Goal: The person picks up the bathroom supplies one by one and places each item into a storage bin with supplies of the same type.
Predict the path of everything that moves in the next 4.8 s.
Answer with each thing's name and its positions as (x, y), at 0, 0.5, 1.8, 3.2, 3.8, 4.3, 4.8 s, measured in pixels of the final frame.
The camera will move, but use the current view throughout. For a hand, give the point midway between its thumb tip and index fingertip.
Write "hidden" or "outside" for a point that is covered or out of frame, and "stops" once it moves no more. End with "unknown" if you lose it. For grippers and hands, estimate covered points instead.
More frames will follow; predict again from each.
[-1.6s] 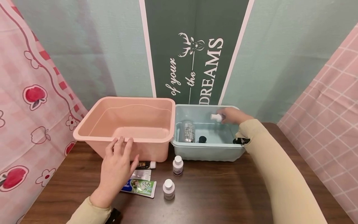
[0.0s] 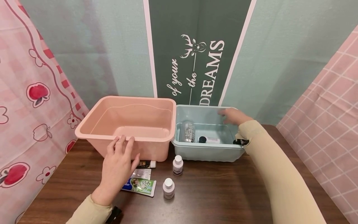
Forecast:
right hand: (226, 118) (227, 114) (227, 117) (229, 128) (229, 132) (230, 134) (232, 136)

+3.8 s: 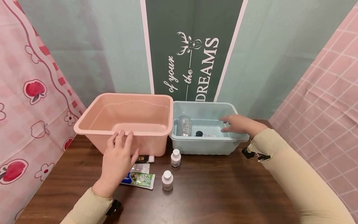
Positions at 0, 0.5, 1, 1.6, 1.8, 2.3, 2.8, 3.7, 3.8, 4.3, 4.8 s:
right hand: (224, 126) (225, 129) (227, 130) (227, 133) (228, 135) (229, 141) (228, 147) (220, 156) (220, 157) (218, 161) (213, 164)

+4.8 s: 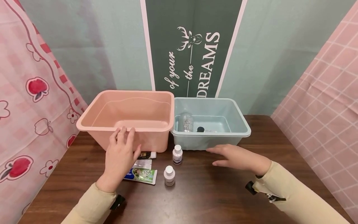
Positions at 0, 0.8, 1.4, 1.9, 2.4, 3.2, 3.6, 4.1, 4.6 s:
right hand: (215, 159) (204, 164) (196, 168) (192, 170) (185, 172) (179, 173) (176, 172) (174, 173) (171, 173)

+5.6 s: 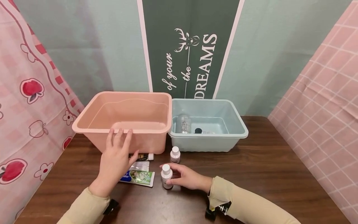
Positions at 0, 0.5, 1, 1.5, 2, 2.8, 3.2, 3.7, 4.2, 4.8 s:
small white bottle with white cap: (167, 176) (168, 175) (170, 169) (174, 168) (172, 171) (176, 168) (183, 167) (186, 165) (190, 164) (195, 163)
right hand: (166, 177) (167, 175) (170, 171) (174, 170) (173, 175) (178, 170) (185, 168) (188, 167) (193, 165) (198, 164)

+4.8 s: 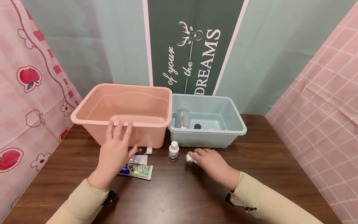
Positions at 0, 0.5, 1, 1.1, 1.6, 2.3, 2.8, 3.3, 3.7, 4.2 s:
small white bottle with white cap: (194, 159) (198, 157) (201, 156) (202, 155) (206, 151) (209, 150) (211, 148) (212, 146) (213, 145) (213, 144)
right hand: (197, 160) (201, 159) (204, 157) (206, 156) (210, 153) (213, 151) (216, 150) (217, 148) (217, 146) (218, 145)

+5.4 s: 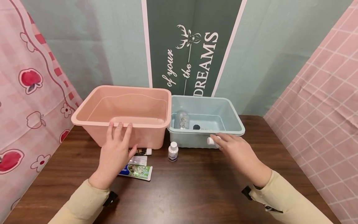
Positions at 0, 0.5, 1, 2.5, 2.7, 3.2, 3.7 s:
small white bottle with white cap: (215, 142) (218, 139) (220, 138) (224, 131) (224, 130) stops
right hand: (221, 143) (225, 141) (226, 140) (229, 133) (230, 132) stops

